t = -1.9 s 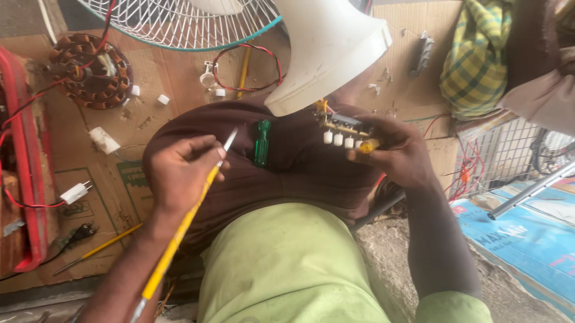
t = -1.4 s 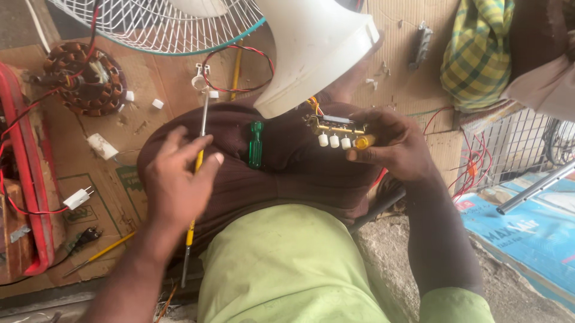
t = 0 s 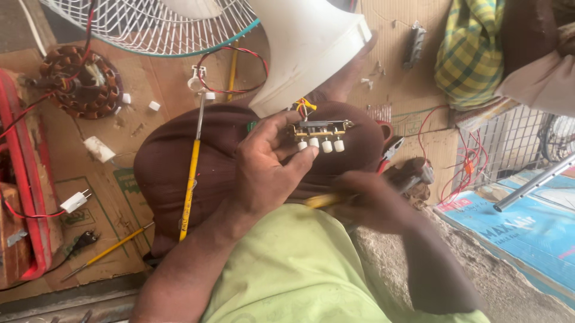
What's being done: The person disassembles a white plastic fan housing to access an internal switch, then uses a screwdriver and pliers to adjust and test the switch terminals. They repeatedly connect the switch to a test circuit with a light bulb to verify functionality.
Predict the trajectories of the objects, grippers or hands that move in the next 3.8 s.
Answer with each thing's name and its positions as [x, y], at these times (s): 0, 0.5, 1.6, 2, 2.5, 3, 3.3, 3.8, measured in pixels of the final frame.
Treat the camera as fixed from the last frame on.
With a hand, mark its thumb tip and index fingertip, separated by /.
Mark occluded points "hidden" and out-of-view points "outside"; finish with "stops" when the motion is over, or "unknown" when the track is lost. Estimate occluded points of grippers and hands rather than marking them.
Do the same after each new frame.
small yellow-handled screwdriver: [325, 200] [324, 180] stops
four-button fan switch: [319, 135] [312, 125] [315, 118] [339, 104] [365, 87] [351, 108] [374, 92] [380, 79]
red-handled pliers: [388, 156] [389, 156] [366, 153] [368, 153] [376, 135] [367, 148] [383, 148] [380, 130]
white plug with red-black wire: [74, 202] [74, 202] [74, 202] [74, 202] [81, 195] [86, 200] [22, 224] outside
left hand: [313, 149]/[300, 116] [304, 139]/[294, 117] [301, 125]/[300, 114] [237, 148]/[231, 127] [86, 180]/[79, 185] [78, 184]/[70, 185] [20, 216]/[11, 210] outside
right hand: [339, 214]/[330, 189] [360, 155]/[368, 158] [371, 182]/[362, 165] [377, 177]/[366, 157] [393, 155]/[383, 148] [383, 168]/[369, 157] [395, 152]/[385, 138] [402, 145]/[394, 146]

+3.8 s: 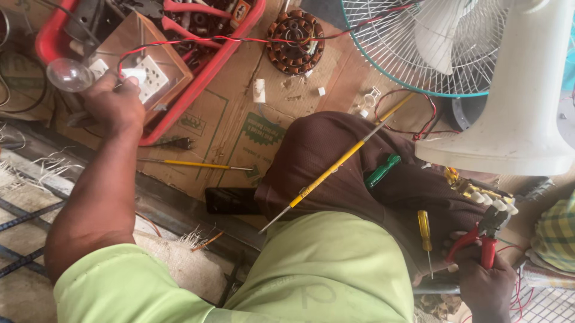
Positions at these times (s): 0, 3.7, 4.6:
four-button fan switch: [483, 196] [427, 188] [414, 188]
red-handled pliers: [482, 236] [447, 234] [436, 228]
white plug with red-black wire: [131, 77] hidden [409, 178]
right hand: [463, 257]/[457, 253] [424, 252]/[421, 233] [408, 244]/[412, 238]

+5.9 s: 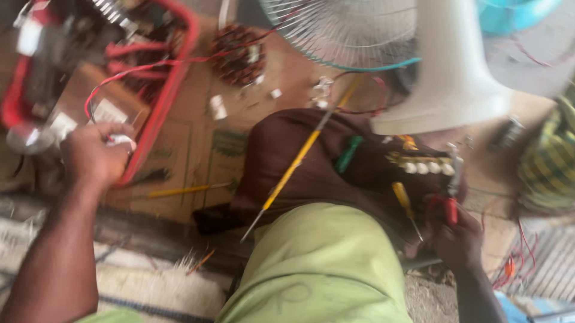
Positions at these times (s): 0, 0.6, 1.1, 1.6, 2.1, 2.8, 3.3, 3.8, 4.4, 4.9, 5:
four-button fan switch: [422, 163] [449, 161] [452, 163] [416, 168] [406, 165] [401, 162] [435, 162] [452, 158] [450, 158] [422, 166] [419, 165]
red-handled pliers: [450, 199] [467, 199] [468, 203] [445, 205] [437, 202] [426, 198] [457, 202] [465, 194] [465, 197] [448, 201] [446, 201]
white plug with red-black wire: [121, 142] [100, 123] [108, 120] [169, 138] [234, 158] [356, 171] [164, 127] [101, 122] [108, 115] [102, 117] [103, 117]
left hand: [132, 141]/[133, 128] [97, 106]/[88, 106] [104, 100]/[99, 98] [119, 109]/[116, 102] [237, 133]/[242, 122] [390, 172]/[383, 156] [173, 130]/[164, 115] [108, 110]/[94, 108] [113, 100]/[105, 91] [116, 104]/[113, 96] [117, 105]/[114, 97]
right hand: [435, 220]/[431, 202] [456, 222]/[446, 215] [453, 218]/[445, 210] [431, 220]/[424, 213] [420, 212]/[418, 201] [410, 211]/[409, 199] [438, 214]/[437, 198] [453, 217]/[444, 213] [451, 216]/[443, 210] [436, 222]/[427, 216] [434, 222]/[425, 219]

